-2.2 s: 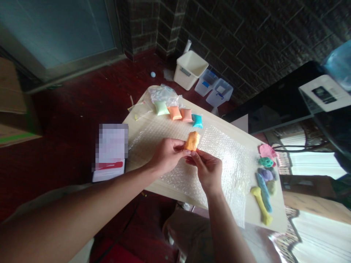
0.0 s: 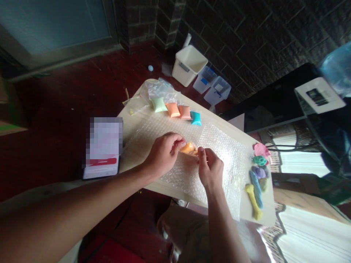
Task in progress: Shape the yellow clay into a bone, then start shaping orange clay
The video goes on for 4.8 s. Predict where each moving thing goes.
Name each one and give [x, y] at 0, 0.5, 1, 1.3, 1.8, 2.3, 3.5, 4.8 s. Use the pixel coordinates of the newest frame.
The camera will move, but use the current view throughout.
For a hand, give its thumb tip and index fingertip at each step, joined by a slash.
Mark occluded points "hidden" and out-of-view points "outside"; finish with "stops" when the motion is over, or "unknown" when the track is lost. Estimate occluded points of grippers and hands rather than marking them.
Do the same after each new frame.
orange clay packet: [189, 149] [188, 163] [190, 151] [189, 156] [194, 156] [194, 156] [188, 157] [218, 158]
left hand: [183, 142]/[184, 146] [185, 152]/[188, 157] [197, 156]/[191, 159] [196, 160]/[189, 163] [200, 160]/[190, 167] [196, 155]/[188, 164] unknown
right hand: [199, 147]/[197, 156] [192, 155]/[190, 157] [205, 151]/[203, 156] [201, 159]/[198, 163] [207, 160]/[206, 167] [207, 156]/[203, 163] [195, 167]/[193, 173] [227, 167]/[219, 171]

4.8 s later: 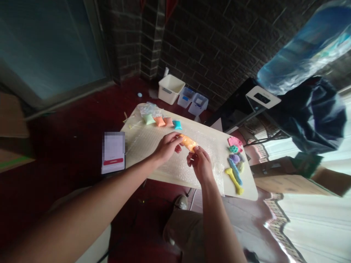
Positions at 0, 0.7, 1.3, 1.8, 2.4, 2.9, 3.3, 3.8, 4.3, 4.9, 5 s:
orange clay packet: [188, 142] [183, 135] [184, 136] [185, 138] [185, 137] [186, 135] [184, 140] [186, 137] [187, 137] [184, 135] [185, 134]
left hand: [185, 138]/[183, 139] [183, 142]/[183, 146] [177, 142]/[175, 147] [181, 145]/[180, 152] [182, 141]/[180, 145] [182, 140]/[182, 147] [183, 145]/[181, 146] stops
right hand: [194, 147]/[192, 152] [183, 142]/[180, 154] [179, 144]/[180, 149] [183, 145]/[182, 150] [183, 143]/[181, 149] [185, 143]/[184, 150] [184, 142]/[180, 149] [183, 143]/[182, 153] [183, 144]/[183, 153] [185, 142]/[183, 149] [186, 142]/[184, 149]

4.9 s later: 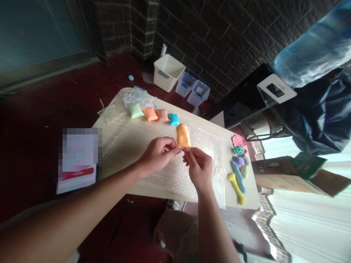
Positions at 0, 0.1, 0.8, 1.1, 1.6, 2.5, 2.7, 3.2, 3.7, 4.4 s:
orange clay packet: [183, 137] [185, 135] [175, 138] [178, 141] [181, 136] [180, 135] [179, 137] [183, 141] [191, 148] [184, 137]
left hand: [182, 148]/[177, 152] [182, 148]/[178, 151] [180, 137]/[180, 140] [186, 144]/[184, 146] [185, 145]/[182, 148] [181, 149]/[179, 156] [180, 150]/[178, 157] [177, 153]/[172, 161] [184, 151]/[176, 154] [182, 148]/[177, 159]
right hand: [185, 147]/[181, 155] [185, 147]/[182, 155] [181, 151]/[182, 153] [184, 149]/[183, 154] [186, 147]/[185, 151] [184, 148]/[183, 152] [183, 149]/[182, 154] [191, 149]/[189, 149] [193, 147]/[192, 142] [184, 150]/[181, 154]

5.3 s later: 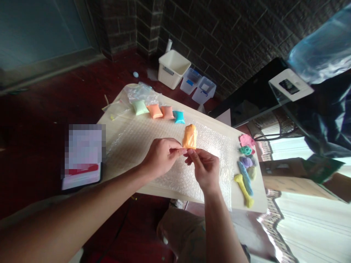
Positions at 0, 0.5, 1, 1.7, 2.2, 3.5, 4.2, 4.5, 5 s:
orange clay packet: [190, 137] [186, 143] [192, 138] [188, 140] [184, 141] [184, 145] [182, 141] [181, 141] [182, 147]
left hand: [186, 149]/[182, 159] [188, 148]/[183, 160] [192, 154]/[185, 156] [186, 154]/[185, 157] [182, 153]/[177, 161] [183, 159]/[177, 165] [185, 148]/[183, 149] [184, 152]/[182, 151] [182, 159]/[184, 157]
right hand: [189, 150]/[185, 154] [190, 149]/[186, 158] [188, 152]/[192, 160] [184, 152]/[187, 157] [181, 154]/[181, 155] [182, 158]/[180, 163] [187, 155]/[180, 157] [187, 154]/[182, 156] [178, 160]/[186, 164]

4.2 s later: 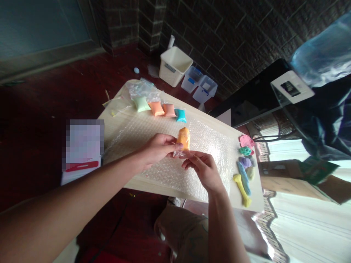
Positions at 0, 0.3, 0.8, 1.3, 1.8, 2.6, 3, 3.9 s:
orange clay packet: [184, 140] [183, 139] [184, 146] [182, 145] [183, 149] [182, 154] [181, 151] [187, 143]
left hand: [187, 147]/[184, 148] [186, 151]/[184, 149] [183, 158]/[185, 155] [185, 159]/[184, 158] [185, 159]/[181, 158] [179, 143]/[174, 156] [177, 137]/[169, 153] [185, 140]/[184, 138]
right hand: [189, 154]/[182, 156] [189, 153]/[184, 155] [179, 159]/[187, 163] [182, 153]/[181, 161] [194, 153]/[191, 147] [188, 156]/[191, 152] [186, 157]/[189, 152] [199, 149]/[194, 143]

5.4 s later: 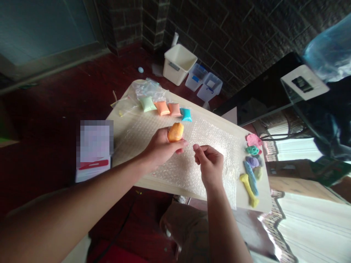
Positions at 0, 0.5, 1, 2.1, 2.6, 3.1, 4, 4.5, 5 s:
orange clay packet: [175, 132] [175, 133] [188, 152] [187, 161] [191, 148] [185, 154] [186, 148] [190, 146] [189, 145]
left hand: [191, 144]/[183, 144] [190, 141]/[177, 145] [196, 166]/[191, 159] [194, 148]/[187, 150] [196, 154]/[190, 151] [193, 158]/[191, 156] [193, 150]/[189, 143] [191, 143]/[189, 139] [187, 143]/[188, 137]
right hand: [192, 146]/[193, 154] [186, 149]/[183, 155] [198, 146]/[194, 139] [189, 152]/[187, 157] [199, 146]/[198, 147] [197, 153]/[196, 149] [201, 147]/[199, 148] [201, 149]/[199, 159] [197, 152]/[200, 159]

